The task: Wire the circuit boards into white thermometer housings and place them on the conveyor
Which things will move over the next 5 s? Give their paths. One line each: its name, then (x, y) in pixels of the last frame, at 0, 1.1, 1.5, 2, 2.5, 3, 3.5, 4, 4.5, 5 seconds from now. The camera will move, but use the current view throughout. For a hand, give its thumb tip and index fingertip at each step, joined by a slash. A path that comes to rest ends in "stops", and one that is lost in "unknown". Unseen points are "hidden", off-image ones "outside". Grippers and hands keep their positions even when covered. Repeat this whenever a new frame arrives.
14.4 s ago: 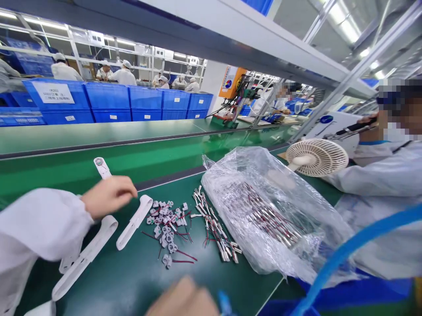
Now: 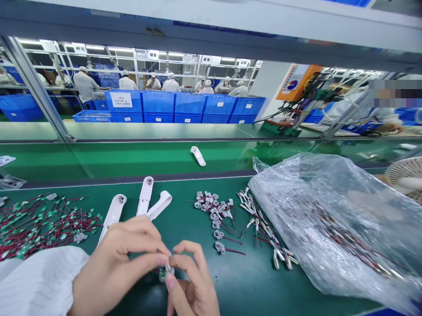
wired circuit board with gray button: (166, 270) (119, 194) (144, 176) (152, 168) (153, 169) (154, 172) (154, 176) stops
left hand: (170, 254)/(176, 271) (126, 195)/(129, 201) (147, 179)/(150, 182) (150, 168)/(150, 171) (153, 172)/(155, 173) (151, 173)/(151, 177) (150, 179)/(152, 181) (154, 179)/(154, 182) stops
right hand: (168, 269)/(163, 265) (165, 183)/(169, 181) (156, 176)/(157, 172) (154, 182)/(151, 167) (150, 176)/(151, 182) (158, 183)/(148, 171) (154, 188)/(145, 180) (154, 187)/(145, 179) (154, 187)/(144, 179) (153, 188)/(149, 182)

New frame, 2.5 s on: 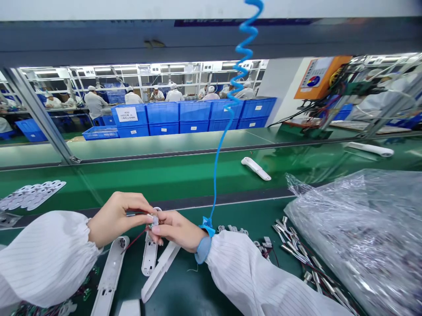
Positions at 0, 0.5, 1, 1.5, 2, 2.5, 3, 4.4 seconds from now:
white thermometer housing: (151, 244) (151, 244) (147, 240) (146, 237) (147, 235) (146, 236) (158, 224) (240, 215)
wired circuit board with gray button: (153, 223) (157, 212) (159, 212) (160, 211) (160, 211) (160, 212) (169, 206) (185, 178)
left hand: (155, 217)/(159, 218) (154, 211)/(155, 214) (153, 216)/(157, 216) (159, 215)/(159, 217) (158, 215)/(159, 217) (160, 211)/(158, 217) (163, 216)/(158, 217) (210, 218)/(203, 220)
right hand: (150, 229)/(153, 231) (164, 220)/(151, 204) (159, 223)/(148, 213) (160, 222)/(148, 211) (160, 222)/(148, 211) (159, 223)/(153, 215) (172, 213)/(161, 204) outside

